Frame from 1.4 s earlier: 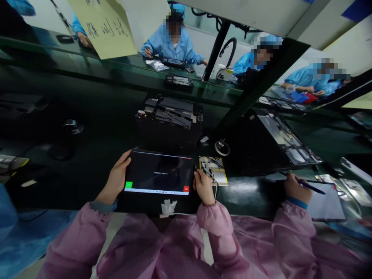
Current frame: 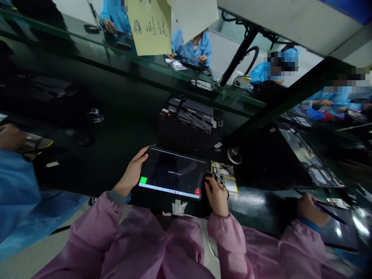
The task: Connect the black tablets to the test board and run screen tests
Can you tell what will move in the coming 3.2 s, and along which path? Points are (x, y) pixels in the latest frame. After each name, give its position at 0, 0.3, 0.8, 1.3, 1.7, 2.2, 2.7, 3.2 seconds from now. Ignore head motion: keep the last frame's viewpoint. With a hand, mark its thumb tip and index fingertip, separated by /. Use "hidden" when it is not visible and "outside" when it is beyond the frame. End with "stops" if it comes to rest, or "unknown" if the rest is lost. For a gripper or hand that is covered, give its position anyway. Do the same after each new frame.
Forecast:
white cable: (205, 218) (204, 218) (202, 217) (203, 218) (204, 218) (213, 216) (216, 209) (216, 209)
right hand: (207, 182)/(204, 179) (207, 182)/(204, 179) (207, 181)/(204, 180) (208, 181)/(204, 179) (207, 181)/(204, 178) (215, 183)/(212, 182) (138, 196)/(139, 180) (179, 203)/(175, 193)

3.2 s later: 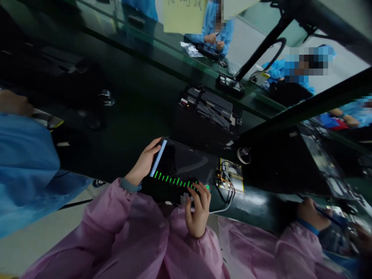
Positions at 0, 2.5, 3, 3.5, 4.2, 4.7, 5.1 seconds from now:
black tablet with open back: (183, 167) (179, 167) (179, 167) (180, 167) (177, 166) (175, 170) (189, 171)
white cable: (227, 208) (222, 214) (219, 217) (219, 214) (220, 218) stops
left hand: (162, 145)/(164, 138) (165, 152)/(166, 147) unknown
right hand: (190, 198)/(187, 188) (237, 206)/(235, 201) (236, 210)/(234, 204) (236, 206)/(233, 201) (235, 175)/(232, 169) (243, 177)/(237, 172) (235, 183)/(233, 175)

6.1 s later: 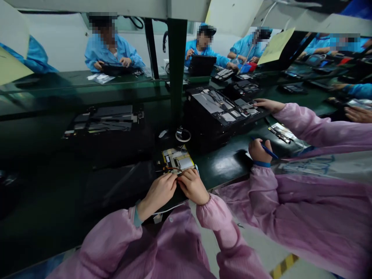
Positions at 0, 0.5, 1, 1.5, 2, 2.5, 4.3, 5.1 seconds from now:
black tablet with open back: (119, 188) (119, 188) (119, 188) (119, 188) (105, 182) (122, 182) outside (52, 117)
left hand: (174, 180)/(178, 181) (160, 160)/(162, 157) (159, 162)/(159, 166) (129, 159)/(133, 151) (59, 197)/(43, 188) (76, 212)/(88, 206) (57, 217)/(66, 210) (74, 207)/(76, 203)
right hand: (177, 180)/(176, 182) (186, 162)/(180, 161) (169, 162)/(168, 160) (167, 157)/(164, 156) (143, 167)/(144, 152) (161, 185)/(148, 177) (11, 156)/outside (32, 134)/(45, 124)

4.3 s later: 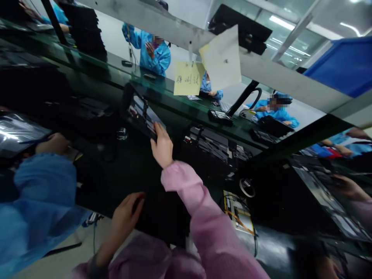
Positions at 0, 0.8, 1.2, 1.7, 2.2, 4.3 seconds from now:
black tablet with open back: (143, 114) (163, 114) (168, 120) stops
black tablet with open back: (216, 147) (216, 147) (216, 147) (215, 148) (194, 207) (192, 208)
left hand: (144, 199)/(145, 195) (148, 195)/(150, 192) (149, 195)/(150, 191) (195, 152)/(195, 141) (158, 223)/(156, 211) (165, 178)/(166, 172)
right hand: (155, 140)/(155, 123) (152, 120)/(159, 117) (173, 150)/(173, 137) (228, 169)/(234, 159) (217, 244)/(224, 227) (226, 208)/(219, 201)

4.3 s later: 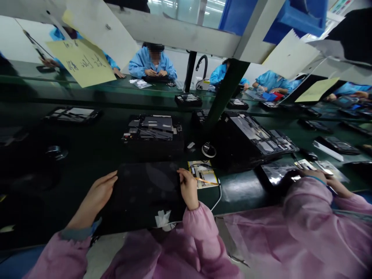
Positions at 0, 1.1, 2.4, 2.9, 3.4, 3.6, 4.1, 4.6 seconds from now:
black tablet with open back: (149, 188) (153, 186) (158, 172) stops
left hand: (117, 175)/(121, 168) (147, 187)/(149, 176) (186, 161)/(187, 155) (189, 168)/(194, 166) (188, 176)/(190, 176) stops
right hand: (183, 174)/(177, 171) (196, 173)/(193, 171) unknown

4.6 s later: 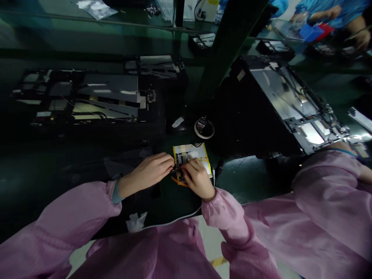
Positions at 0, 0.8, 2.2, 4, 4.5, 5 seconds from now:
black tablet with open back: (156, 68) (156, 68) (156, 68) (97, 66) (2, 35) outside
test board with yellow-edged battery: (191, 162) (191, 162) (192, 162) hidden (198, 147) (198, 147)
right hand: (183, 169)/(179, 171) (183, 169)/(179, 171) (182, 171)/(176, 168) (117, 66)/(122, 73) (17, 3)/(19, 8) outside/(12, 118)

